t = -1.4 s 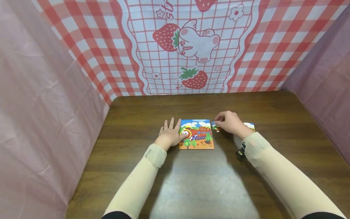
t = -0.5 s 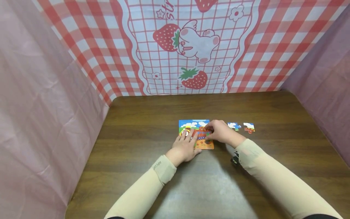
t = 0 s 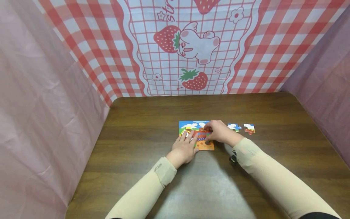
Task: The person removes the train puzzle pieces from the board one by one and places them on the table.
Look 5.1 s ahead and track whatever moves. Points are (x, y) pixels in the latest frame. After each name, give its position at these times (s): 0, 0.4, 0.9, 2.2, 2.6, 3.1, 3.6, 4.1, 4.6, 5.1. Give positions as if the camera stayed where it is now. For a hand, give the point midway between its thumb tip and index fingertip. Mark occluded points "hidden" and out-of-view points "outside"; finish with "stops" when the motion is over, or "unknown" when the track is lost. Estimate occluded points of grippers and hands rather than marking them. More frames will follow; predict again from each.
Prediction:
red and green train carriage puzzle piece: (205, 136) (204, 135) (205, 135) (204, 133) (204, 133) (214, 132) (225, 131) (238, 134) (251, 141) (252, 141)
right hand: (207, 135) (207, 135) (209, 135) (210, 132) (211, 130) (219, 128) (231, 128) (243, 131) (254, 137) (257, 137)

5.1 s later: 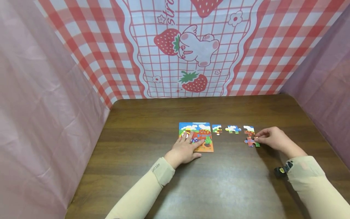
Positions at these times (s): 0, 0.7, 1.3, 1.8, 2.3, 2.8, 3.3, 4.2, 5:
right hand: (257, 139) (256, 139) (256, 140) (256, 140) (255, 137) (241, 135) (225, 136) (200, 134) (198, 135)

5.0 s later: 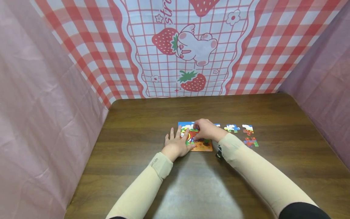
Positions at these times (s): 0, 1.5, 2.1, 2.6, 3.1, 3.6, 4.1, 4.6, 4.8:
red and purple train body puzzle piece: (194, 135) (193, 134) (194, 134) (199, 133) (209, 131) (220, 134) (231, 139) (235, 141) (236, 141)
right hand: (197, 134) (197, 129) (198, 129) (204, 126) (215, 125) (224, 127) (234, 132) (238, 135) (238, 136)

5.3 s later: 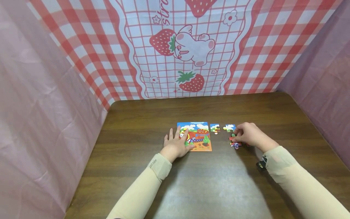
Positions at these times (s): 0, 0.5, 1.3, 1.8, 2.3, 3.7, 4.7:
right hand: (236, 138) (237, 140) (236, 139) (233, 135) (222, 131) (189, 134) (190, 134)

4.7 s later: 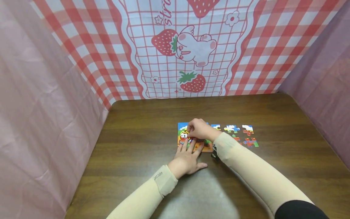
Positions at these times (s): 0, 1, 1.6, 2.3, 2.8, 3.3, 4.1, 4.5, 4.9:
train face puzzle piece: (184, 136) (185, 133) (200, 131) (217, 135) (219, 140) stops
right hand: (191, 134) (192, 130) (206, 128) (223, 132) (224, 137) (224, 138) (223, 138) (223, 138) (221, 136)

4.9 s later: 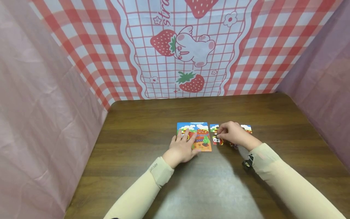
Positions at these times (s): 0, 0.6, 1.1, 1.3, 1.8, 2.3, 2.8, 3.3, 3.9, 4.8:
orange corner puzzle piece with cactus: (206, 145) (206, 145) (205, 145) (205, 145) (205, 146) (205, 145) (205, 144) (207, 144) (224, 144) (252, 151)
right hand: (220, 135) (207, 141) (204, 144) (204, 143) (205, 143) (206, 139) (206, 139) (210, 138) (227, 137) (254, 144)

